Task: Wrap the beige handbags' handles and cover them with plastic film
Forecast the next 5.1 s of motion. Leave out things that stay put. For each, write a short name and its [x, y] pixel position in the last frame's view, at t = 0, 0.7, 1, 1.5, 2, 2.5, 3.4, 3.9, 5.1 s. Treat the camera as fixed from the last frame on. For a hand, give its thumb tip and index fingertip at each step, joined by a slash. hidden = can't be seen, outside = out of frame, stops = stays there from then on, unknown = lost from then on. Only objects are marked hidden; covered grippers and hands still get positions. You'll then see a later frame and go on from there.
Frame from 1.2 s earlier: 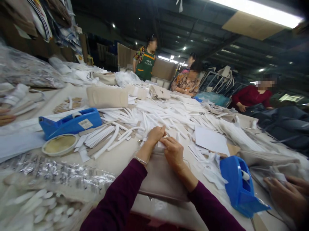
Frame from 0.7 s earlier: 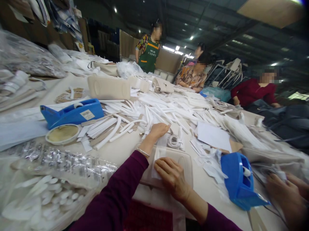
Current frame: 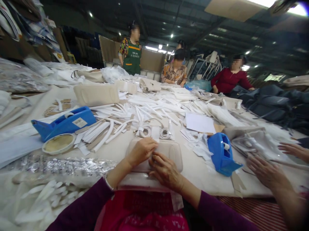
narrow translucent white wrapping strip: [155, 142] [156, 155] [155, 157] [152, 160] [154, 154] [153, 150] [154, 149] [157, 148] [154, 155]
left hand: [156, 146]/[159, 145] [154, 158]/[160, 152] [154, 159]/[159, 153] [154, 161]/[159, 153] [148, 159]/[155, 158] [149, 156]/[152, 153] [151, 158]/[158, 151] [150, 158]/[159, 151] [152, 160]/[158, 154]
right hand: [151, 172]/[148, 163] [183, 205]/[174, 201] [161, 213]/[155, 211] [148, 216]/[139, 215] [154, 143]/[153, 147] [155, 141]/[154, 144] [246, 151]/[240, 147] [243, 150]/[237, 151] [162, 146]/[160, 150]

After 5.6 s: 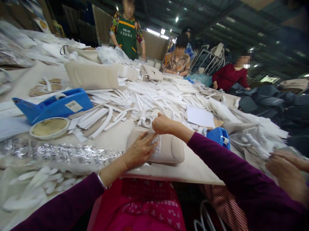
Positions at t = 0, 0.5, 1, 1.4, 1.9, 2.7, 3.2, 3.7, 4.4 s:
right hand: [156, 129]/[155, 129] [156, 131]/[156, 129] [164, 118]/[159, 114] [166, 121]/[162, 121] [159, 126]/[158, 125] [160, 129]/[157, 131] [159, 127]/[157, 131] [159, 124]/[153, 126] [158, 135]/[156, 133]

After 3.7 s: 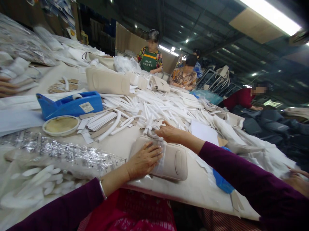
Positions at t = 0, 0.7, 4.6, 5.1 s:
narrow translucent white wrapping strip: [161, 154] [161, 157] [168, 175] [168, 175]
left hand: [158, 164]/[165, 157] [159, 163]/[165, 157] [110, 46]/[107, 47] [131, 89]/[127, 90]
right hand: [165, 135]/[159, 136] [164, 146]/[162, 145] unknown

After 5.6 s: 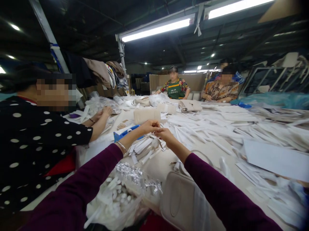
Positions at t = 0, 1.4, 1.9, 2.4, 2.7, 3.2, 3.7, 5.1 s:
brown paper hang tag: hidden [158, 142] [168, 140] [207, 147] [237, 168] [245, 180] [263, 203] [280, 210]
brown paper hang tag: hidden [156, 168] [147, 180] hidden hidden hidden hidden hidden
left hand: [160, 130]/[158, 129] [151, 143]/[151, 144] [152, 176]/[158, 175] [188, 146]/[191, 138] [233, 148]/[230, 147] [261, 167]/[267, 174] [279, 179]/[283, 189] [256, 152]/[245, 144]
right hand: [153, 133]/[156, 134] [155, 125]/[157, 128] [173, 118]/[174, 120] [214, 115]/[215, 117] [252, 125]/[244, 130] [268, 189]/[247, 152] [262, 194]/[258, 181] [256, 169]/[241, 167]

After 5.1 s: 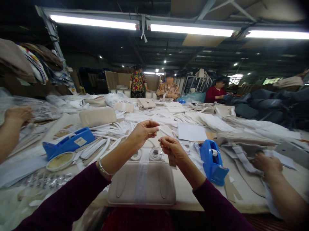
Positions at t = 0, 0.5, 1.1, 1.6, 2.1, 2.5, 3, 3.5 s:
brown paper hang tag: [172, 159] hidden hidden hidden hidden hidden [151, 137] [150, 139]
left hand: [160, 129]/[158, 126] [152, 139]/[151, 141] [152, 140]/[152, 141] [153, 141]/[152, 143] [155, 139]/[154, 139] [151, 142]/[149, 144] [146, 135]/[147, 138] [144, 138]/[141, 141]
right hand: [162, 140]/[160, 142] [158, 130]/[158, 131] [152, 141]/[152, 141] [150, 142]/[151, 141] [151, 141]/[152, 140] [151, 137]/[152, 138] [154, 137]/[154, 136] [153, 138]/[151, 138]

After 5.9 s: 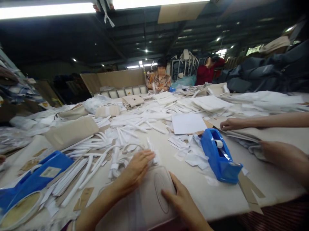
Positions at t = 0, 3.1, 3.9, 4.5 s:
beige handbag with coiled straps: [138, 202] [147, 173] [154, 187] [157, 188]
narrow translucent white wrapping strip: [135, 207] [141, 166] [140, 196] [143, 197]
wide white foam sheet: hidden [129, 108] [188, 185] [178, 189]
left hand: [148, 167]/[156, 158] [163, 171]/[162, 169] [161, 159]/[161, 166] [162, 160]/[162, 166]
right hand: [162, 190]/[164, 169] [128, 108]/[130, 102] [181, 173]/[173, 155] [167, 173]/[161, 155]

